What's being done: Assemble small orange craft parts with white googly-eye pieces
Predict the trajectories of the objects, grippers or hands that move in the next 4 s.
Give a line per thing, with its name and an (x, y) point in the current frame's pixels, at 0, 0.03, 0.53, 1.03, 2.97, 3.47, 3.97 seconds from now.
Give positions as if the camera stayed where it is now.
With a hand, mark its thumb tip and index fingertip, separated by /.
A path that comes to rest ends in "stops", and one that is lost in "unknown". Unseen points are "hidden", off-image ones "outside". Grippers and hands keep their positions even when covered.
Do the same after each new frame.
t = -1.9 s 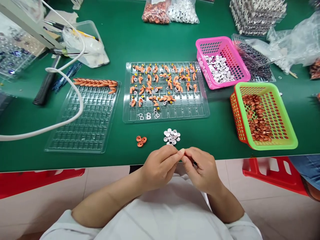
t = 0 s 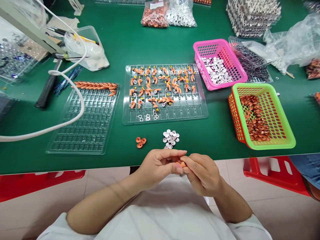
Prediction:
curved orange plastic part: (182, 164) (182, 164) (181, 166) (182, 153) (100, 90) (104, 91) (103, 92)
left hand: (185, 169)/(187, 154) (185, 169)/(187, 154) (182, 170)/(187, 158) (183, 159)/(186, 147) (106, 89)/(104, 94) (110, 90)/(107, 95) (106, 95)/(107, 94)
right hand: (187, 170)/(180, 160) (187, 170)/(179, 160) (187, 171)/(178, 161) (186, 157)/(179, 155) unknown

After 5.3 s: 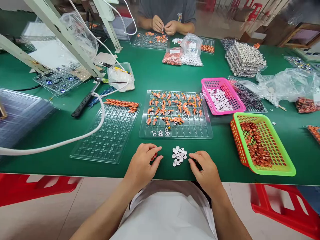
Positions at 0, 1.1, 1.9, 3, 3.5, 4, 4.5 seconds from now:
orange part with wired white disc: hidden (198, 123) (207, 142) (204, 171) (205, 178) (196, 171) (196, 168)
left hand: (159, 156)/(162, 148) (163, 158)/(167, 151) (199, 140)/(205, 140) (203, 176)/(200, 168) (199, 183)/(206, 181) (191, 173)/(201, 171) (189, 172)/(197, 168)
right hand: (192, 160)/(188, 156) (199, 125)/(197, 125) (214, 144)/(212, 145) (209, 175)/(210, 175) (198, 182)/(195, 168) (197, 174)/(197, 174) (197, 172)/(198, 174)

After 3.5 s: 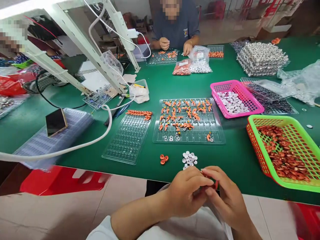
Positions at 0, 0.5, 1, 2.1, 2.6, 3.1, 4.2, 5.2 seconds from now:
orange part with wired white disc: (215, 184) (206, 176) (206, 174) (199, 187) (202, 183) (198, 181) (215, 172) (216, 171)
left hand: (208, 189)/(215, 187) (201, 178)/(209, 176) (198, 177)/(206, 173) unknown
right hand: (208, 188)/(204, 173) (208, 180)/(207, 180) (207, 178)/(208, 180) (197, 192)/(200, 187) (195, 193)/(199, 185) (199, 186)/(202, 185) (216, 172)/(215, 176) (216, 172)/(216, 176)

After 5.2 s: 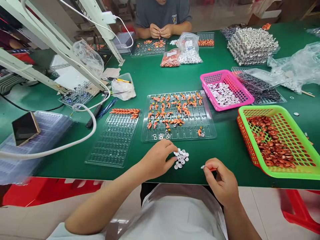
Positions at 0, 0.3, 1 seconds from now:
orange part with wired white disc: (206, 167) (205, 168) (193, 167)
left hand: (175, 157)/(178, 153) (176, 155)/(178, 156) (184, 158)/(186, 160)
right hand: (206, 168)/(206, 172) (205, 168)/(205, 171) (196, 170)/(194, 172)

